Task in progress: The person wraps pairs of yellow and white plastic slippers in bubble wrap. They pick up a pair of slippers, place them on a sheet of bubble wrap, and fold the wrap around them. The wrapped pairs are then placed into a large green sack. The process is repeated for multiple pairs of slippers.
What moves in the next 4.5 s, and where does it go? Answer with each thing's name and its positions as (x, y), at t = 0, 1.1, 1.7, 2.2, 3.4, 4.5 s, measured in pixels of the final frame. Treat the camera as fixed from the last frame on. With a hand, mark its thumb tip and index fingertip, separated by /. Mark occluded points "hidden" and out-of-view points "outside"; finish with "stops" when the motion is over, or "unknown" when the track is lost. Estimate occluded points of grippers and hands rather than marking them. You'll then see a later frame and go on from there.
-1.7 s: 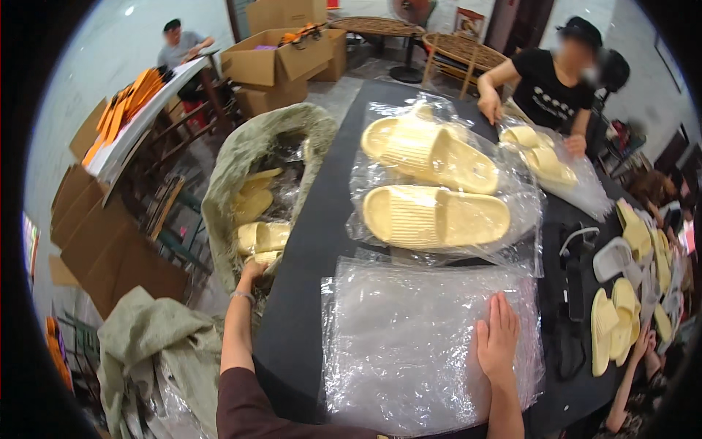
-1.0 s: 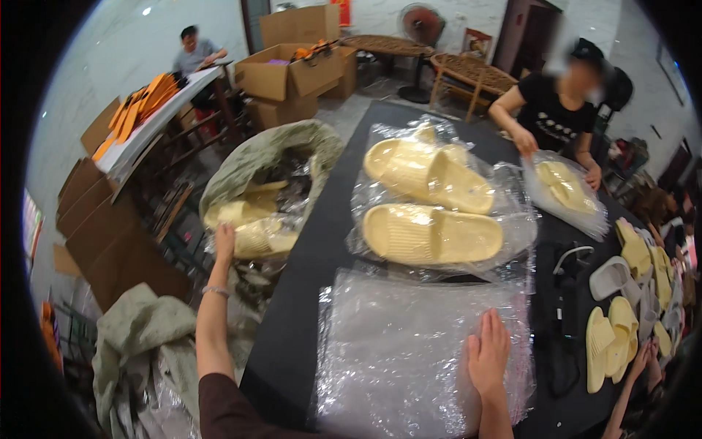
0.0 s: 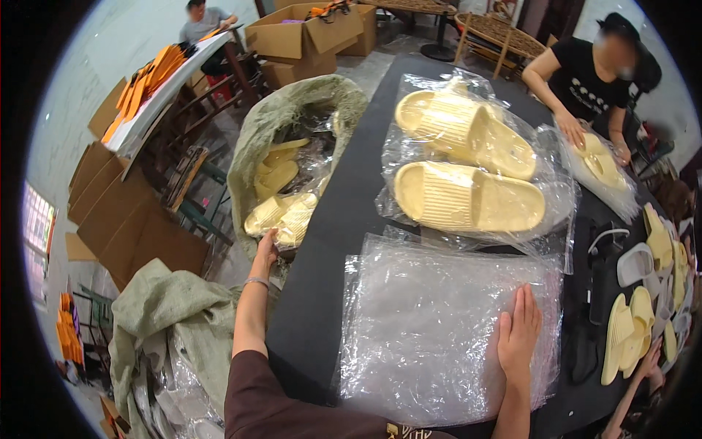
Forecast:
bagged pair of yellow slippers: (283, 217) outside (485, 120) stops
bagged pair of gray slippers: hidden hidden hidden hidden (301, 198) (301, 161)
left hand: (277, 228)/(281, 227) (294, 36)/(304, 31) (382, 92)/(383, 106) (266, 190)/(268, 190) (328, 200)/(316, 195) (282, 169)/(281, 170)

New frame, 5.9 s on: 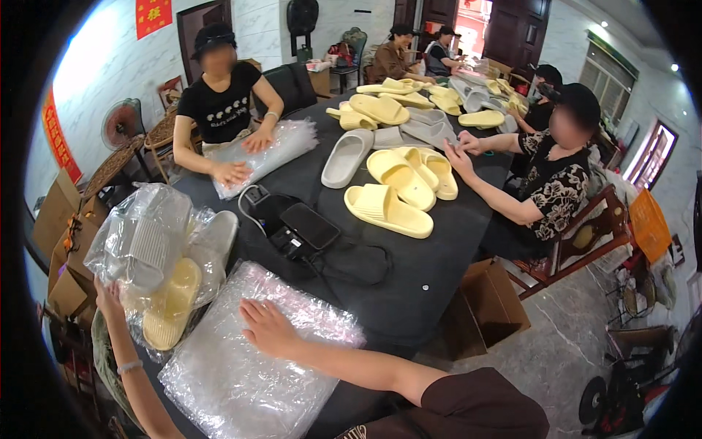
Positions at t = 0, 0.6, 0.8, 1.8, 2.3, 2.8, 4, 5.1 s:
bagged pair of gray slippers: (143, 236) (184, 249) (183, 253) (81, 218) (105, 240) (140, 219) stops
left hand: (89, 282)/(94, 283) (176, 317)/(155, 298) (182, 311)/(155, 295) (74, 275)/(79, 273) (103, 265)/(109, 265) (120, 239)/(122, 241) (196, 395)/(172, 390) unknown
right hand: (239, 336)/(236, 311) (239, 340)/(234, 315) (241, 339)/(236, 313) (235, 342)/(231, 317) (241, 338)/(236, 313) (241, 338)/(235, 314) (239, 328)/(236, 306) (230, 370)/(217, 360)

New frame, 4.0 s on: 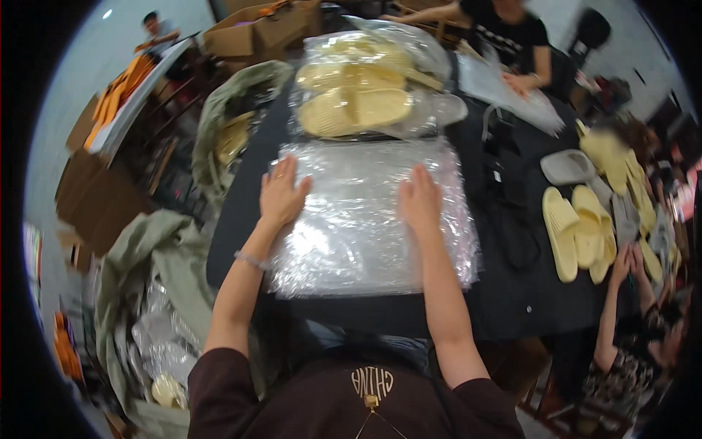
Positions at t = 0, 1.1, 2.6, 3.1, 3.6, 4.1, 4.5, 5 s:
pair of light gray slippers: (165, 335) (165, 335) (174, 164) (364, 192) (364, 189) (356, 206) (363, 202) (369, 203)
clear plastic bag: (165, 335) (165, 335) (180, 176) (373, 197) (354, 200) (306, 227) (318, 215) (296, 229)
left hand: (308, 179)/(292, 157) (177, 315)/(177, 311) (112, 261)/(101, 246) (298, 152)/(288, 137) (285, 230)/(278, 236) (285, 255)/(275, 248) (298, 259)/(284, 248) (283, 273)/(280, 266)
right hand: (405, 182)/(418, 169) (360, 195)/(358, 180) (347, 207)/(352, 187) (458, 159)/(422, 159) (428, 181)/(434, 157) (338, 118)/(347, 115) (304, 157)/(319, 150) (291, 131)/(295, 131)

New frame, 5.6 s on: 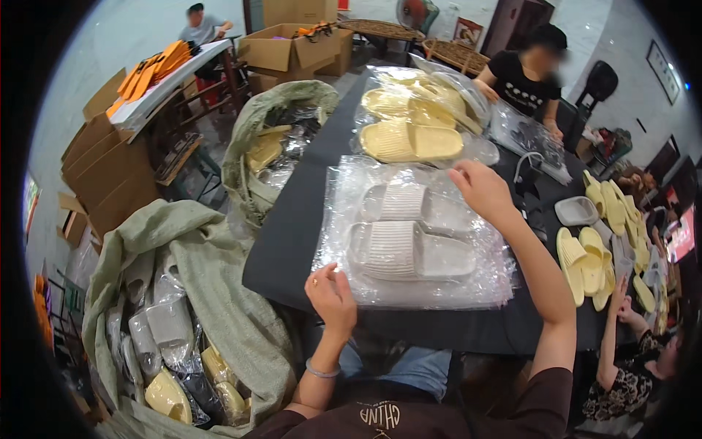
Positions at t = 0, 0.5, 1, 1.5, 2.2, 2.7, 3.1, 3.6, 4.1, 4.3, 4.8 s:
pair of light gray slippers: (411, 232) (411, 232) (411, 232) (410, 229) (560, 237) (325, 228) (402, 232) (461, 232) (466, 232) (469, 227) (394, 255)
left hand: (340, 275)/(337, 266) (334, 274)/(335, 266) (325, 259)/(327, 244) (370, 209)/(357, 187) (375, 219)/(358, 188) (358, 227)/(357, 208) (367, 222)/(361, 199) (369, 217)/(359, 193) (382, 252)/(364, 227) (383, 252)/(364, 228) (378, 260)/(368, 234)
right hand: (449, 171)/(456, 175) (489, 230)/(488, 239) (509, 225)/(499, 223) (424, 237)/(420, 209) (554, 229)/(554, 215) (347, 211)/(351, 206) (410, 218)/(419, 222) (463, 217)/(474, 221) (468, 218)/(478, 222) (469, 210)/(479, 218) (398, 243)/(405, 237)

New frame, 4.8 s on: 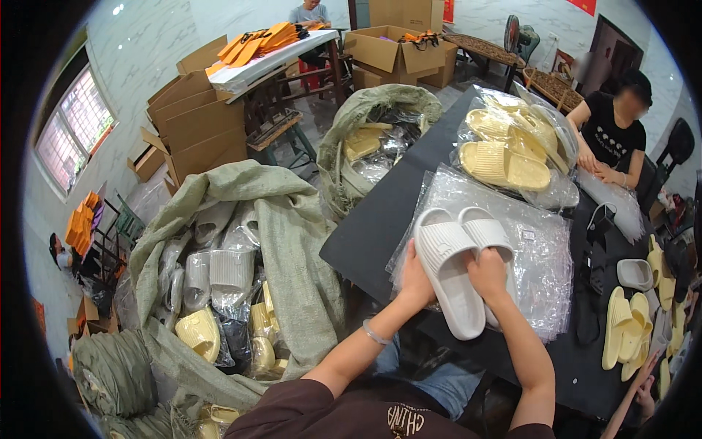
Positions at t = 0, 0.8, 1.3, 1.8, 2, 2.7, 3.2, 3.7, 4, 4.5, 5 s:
pair of light gray slippers: (464, 267) (569, 277) (644, 310) (636, 324) stops
pair of light gray slippers: (220, 277) (220, 277) (220, 277) (220, 277) (220, 277) (220, 275) (221, 269) (216, 262) (198, 263) (324, 149) (478, 249)
clear plastic bag: (220, 277) (220, 277) (220, 277) (220, 277) (220, 277) (220, 276) (222, 270) (217, 263) (200, 264) (335, 148) (491, 252)
right hand: (470, 257)/(477, 253) (572, 275)/(576, 271) (659, 291)/(662, 290) (490, 210)/(489, 201) (471, 223)/(471, 217) (471, 222)/(469, 217) (471, 223)/(469, 218) (470, 224)/(468, 219) (468, 224)/(468, 219) (483, 210)/(475, 211) (554, 226)/(542, 225)

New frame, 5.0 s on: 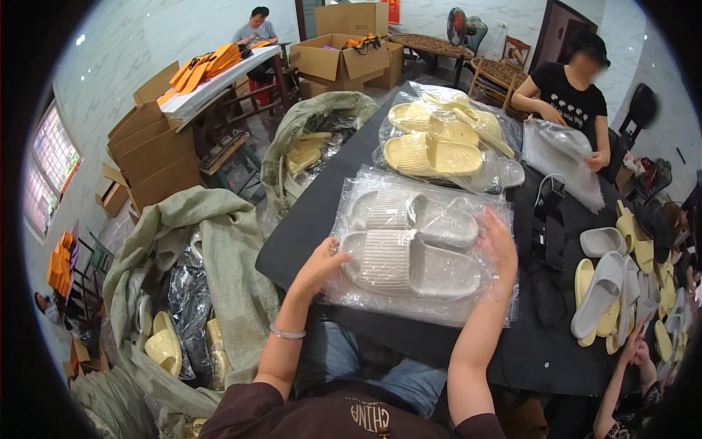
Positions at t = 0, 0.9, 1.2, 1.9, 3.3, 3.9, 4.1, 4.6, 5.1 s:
pair of light gray slippers: (414, 243) (415, 249) (414, 246) (419, 248) (565, 243) (349, 257) (359, 261) (461, 268) (443, 245)
clear plastic bag: (420, 245) (420, 250) (417, 246) (421, 249) (413, 243) (440, 242) stops
left hand: (350, 253)/(346, 243) (339, 289)/(338, 256) (338, 284)/(337, 254) (360, 220)/(352, 201) (371, 229)/(361, 205) (367, 242)/(362, 216) (366, 244)/(359, 218) (370, 231)/(357, 206) (361, 230)/(359, 206)
right hand: (493, 209)/(483, 209) (484, 224)/(486, 228) (523, 212)/(509, 215) (486, 213)/(477, 205) (561, 234)/(562, 215) (358, 234)/(363, 231) (367, 244)/(374, 241) (468, 257)/(475, 251) (451, 233)/(457, 232)

